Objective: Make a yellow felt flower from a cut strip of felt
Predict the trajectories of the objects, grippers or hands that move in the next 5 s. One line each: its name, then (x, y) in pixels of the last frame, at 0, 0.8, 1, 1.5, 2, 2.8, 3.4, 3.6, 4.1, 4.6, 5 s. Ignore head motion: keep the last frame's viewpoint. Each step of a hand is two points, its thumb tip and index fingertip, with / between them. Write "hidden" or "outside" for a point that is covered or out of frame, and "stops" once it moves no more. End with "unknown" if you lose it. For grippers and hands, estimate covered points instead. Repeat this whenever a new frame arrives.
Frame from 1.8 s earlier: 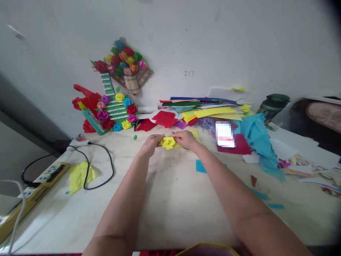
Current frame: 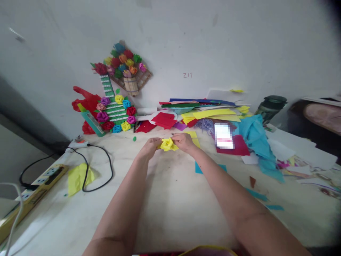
yellow felt flower: (168, 144) (169, 144) (169, 144) (169, 145) (169, 141) (166, 139) (160, 133) (161, 132) (168, 136) (170, 144) (170, 145)
thin wooden stick: hidden hidden (172, 138) (171, 139) (171, 136) (174, 136) (176, 128) (174, 128) (177, 126) (175, 127) (174, 128)
left hand: (164, 141)/(165, 143) (166, 141)/(167, 143) (165, 142)/(166, 144) (165, 142)/(165, 144) (164, 139)/(167, 137) (168, 142)/(166, 136) (160, 135)/(156, 130) (160, 135)/(156, 129) (164, 136)/(164, 130) (164, 135)/(166, 137) (166, 138)/(168, 138)
right hand: (174, 140)/(171, 143) (175, 140)/(169, 140) (174, 140)/(169, 141) (174, 141)/(169, 142) (175, 137)/(169, 136) (174, 137)/(170, 135) (177, 132)/(175, 133) (174, 134)/(173, 133) (176, 132)/(176, 133) (174, 134)/(175, 134) (174, 136)/(175, 136)

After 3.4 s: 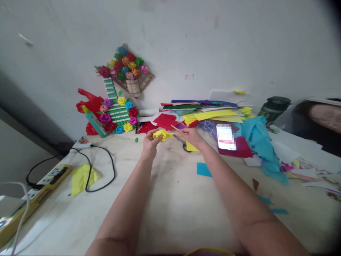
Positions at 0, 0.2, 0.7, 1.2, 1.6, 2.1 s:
yellow felt flower: (161, 134) (163, 134) (170, 137) (172, 145) (172, 147) (174, 148)
left hand: (162, 136)/(158, 131) (162, 136)/(158, 130) (166, 137)/(165, 131) (165, 137)/(168, 138) (168, 139)/(169, 139) (169, 140)/(172, 143)

